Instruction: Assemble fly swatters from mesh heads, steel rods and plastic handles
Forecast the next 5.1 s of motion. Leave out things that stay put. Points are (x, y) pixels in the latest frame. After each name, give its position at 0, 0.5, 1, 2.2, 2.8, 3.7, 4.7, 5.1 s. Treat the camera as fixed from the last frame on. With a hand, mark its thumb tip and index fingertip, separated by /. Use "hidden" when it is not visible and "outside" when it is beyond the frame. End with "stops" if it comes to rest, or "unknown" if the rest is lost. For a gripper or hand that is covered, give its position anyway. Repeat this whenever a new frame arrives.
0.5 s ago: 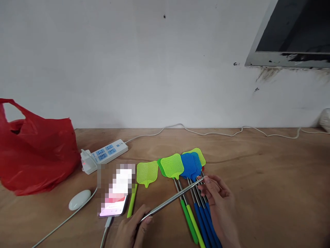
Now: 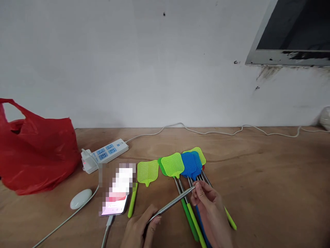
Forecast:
steel telescopic rod: (172, 203) (173, 206) (154, 198) (165, 210) stops
steel telescopic rod: (179, 189) (179, 189) (179, 189) (179, 189) (181, 187) (189, 177) (186, 196) (184, 199)
green mesh swatter head: (161, 166) (161, 166) (161, 166) (161, 166) (167, 165) (203, 151) (213, 166) (217, 176)
green plastic handle: (190, 220) (190, 220) (190, 220) (190, 220) (195, 221) (180, 198) (168, 215) (164, 215)
lime fly swatter: (181, 187) (181, 187) (181, 187) (181, 187) (190, 186) (192, 189) stops
right hand: (199, 182)/(196, 184) (191, 180)/(186, 178) (191, 181)/(184, 178) (179, 185)/(182, 185) (183, 186)/(185, 192) (189, 168)/(189, 175) (194, 183)/(186, 190) (194, 186)/(189, 189)

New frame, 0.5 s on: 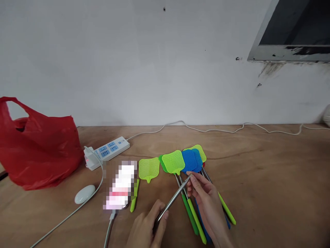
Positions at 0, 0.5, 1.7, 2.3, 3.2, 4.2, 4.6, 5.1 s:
steel telescopic rod: (173, 200) (155, 193) (165, 204) stops
steel telescopic rod: (178, 183) (178, 183) (178, 183) (182, 183) (189, 173) (186, 191) (184, 194) (178, 203)
green mesh swatter head: (162, 163) (162, 163) (162, 163) (168, 162) (203, 148) (212, 163) (216, 171) (210, 177)
green plastic handle: (190, 214) (190, 214) (190, 214) (194, 216) (180, 193) (168, 209) (164, 209) (164, 215)
lime fly swatter: (183, 183) (183, 183) (183, 183) (190, 182) (192, 184) stops
left hand: (165, 211)/(166, 219) (153, 199)/(154, 208) (166, 209)/(161, 217) (167, 210)/(161, 220) (166, 207)/(163, 213) (170, 212)/(170, 218) (167, 211)/(166, 212) (169, 213)/(170, 214)
right hand: (191, 176)/(186, 174) (191, 178)/(184, 175) (179, 181)/(182, 182) (183, 183)/(185, 188) (189, 165)/(189, 172) (194, 179)/(186, 186) (193, 182)/(189, 185) (187, 190)/(184, 192)

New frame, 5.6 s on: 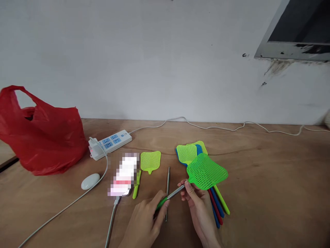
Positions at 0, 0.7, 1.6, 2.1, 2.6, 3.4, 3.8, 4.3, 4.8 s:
steel telescopic rod: (175, 192) (178, 191) (177, 193) (173, 198) (182, 191) (184, 190) (190, 193) (189, 193) (190, 189)
green mesh swatter head: (206, 172) (227, 171) (227, 175) (206, 188) (211, 171) (210, 167) (216, 170) (210, 165) (214, 164)
green plastic handle: (161, 204) (151, 204) (136, 208) (152, 207) (169, 200) (172, 199) (176, 203) (175, 208) (175, 200)
left hand: (167, 202)/(169, 205) (159, 201)/(158, 207) (146, 204)/(145, 202) (154, 194)/(152, 214) (171, 201)/(171, 208) (171, 202)/(171, 209) (173, 206)/(172, 208) (173, 202)/(164, 226) (172, 205)/(173, 213)
right hand: (185, 182)/(183, 185) (201, 177)/(201, 181) (210, 173)/(212, 180) (187, 185)/(187, 198) (189, 181)/(182, 190) (192, 176)/(192, 187) (195, 167)/(200, 189) (196, 166)/(197, 186) (198, 164)/(197, 182)

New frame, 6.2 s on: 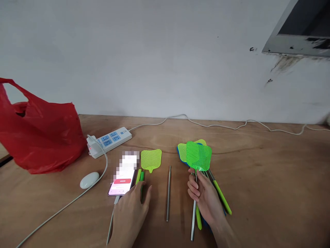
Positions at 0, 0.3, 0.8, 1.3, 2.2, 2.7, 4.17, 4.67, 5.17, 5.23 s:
steel telescopic rod: (194, 206) (195, 208) (193, 212) (181, 202) (161, 197) (152, 210) (146, 200) (150, 197) (161, 206) (165, 203)
green mesh swatter head: (199, 156) (197, 157) (196, 159) (211, 164) (200, 176) (194, 178) (195, 173) (161, 176) stops
green plastic handle: (142, 178) (140, 179) (140, 185) stops
left hand: (146, 189)/(143, 186) (144, 191)/(145, 186) (149, 193)/(151, 194) (173, 210)/(174, 217) (161, 197)/(162, 203) (172, 195)/(172, 203) (150, 197)/(155, 197) (151, 199)/(158, 190) (169, 203)/(176, 197) (167, 202)/(174, 197)
right hand: (196, 170)/(189, 172) (197, 172)/(187, 176) (196, 175)/(188, 179) (201, 172)/(193, 173) (191, 180)/(190, 182) (185, 185)/(186, 189) (200, 174)/(196, 175) (193, 175)/(185, 175) (178, 189)/(176, 192) (183, 185)/(182, 190)

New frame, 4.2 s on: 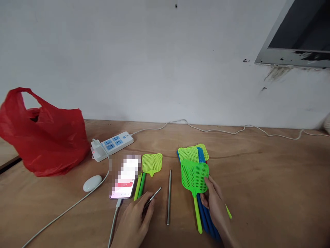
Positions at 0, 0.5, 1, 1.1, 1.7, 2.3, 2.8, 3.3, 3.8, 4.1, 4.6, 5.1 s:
steel telescopic rod: (147, 203) (151, 200) (162, 208) (166, 206) (189, 202) (185, 185) (186, 182) (183, 190) (184, 178) (189, 177) (193, 185) (180, 204)
green mesh swatter head: (195, 176) (162, 178) (162, 178) (162, 178) (162, 177) (164, 174) (165, 170) (165, 171) (165, 163) stops
left hand: (152, 199)/(156, 200) (152, 201)/(159, 193) (169, 205)/(177, 200) (168, 204)/(174, 199) (153, 203)/(162, 191) (152, 193)/(158, 178) (156, 188)/(155, 175) (148, 191)/(155, 179) (152, 189)/(157, 176) (151, 190)/(162, 171) (149, 192)/(162, 172) (162, 195)/(166, 194)
right hand: (200, 177)/(196, 178) (192, 178)/(185, 178) (179, 191)/(177, 195) (183, 187)/(182, 193) (209, 177)/(207, 185) (206, 179)/(203, 183) (204, 182)/(201, 185) (202, 183)/(200, 188) (199, 180)/(197, 184) (207, 178)/(205, 183) (212, 171)/(209, 177) (190, 170)/(187, 174)

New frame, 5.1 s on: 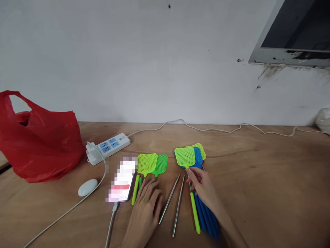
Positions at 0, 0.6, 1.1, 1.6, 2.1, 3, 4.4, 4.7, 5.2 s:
steel telescopic rod: (170, 199) (169, 201) (168, 201) (169, 195) (170, 186) stops
steel telescopic rod: (178, 205) (173, 206) (173, 204) (172, 199) (173, 190) stops
left hand: (159, 196)/(164, 195) (153, 209)/(162, 210) (139, 205)/(153, 201) (141, 200)/(150, 199) (158, 208)/(166, 201) (173, 210)/(180, 195) (171, 212)/(179, 191) (172, 213)/(179, 193) (160, 206)/(168, 192)
right hand: (188, 170)/(185, 175) (179, 187)/(173, 185) (172, 186)/(169, 185) (170, 186)/(167, 183) (173, 175)/(170, 175) (194, 180)/(192, 184) (193, 180)/(198, 190) (192, 180)/(197, 190) (187, 187)/(179, 185)

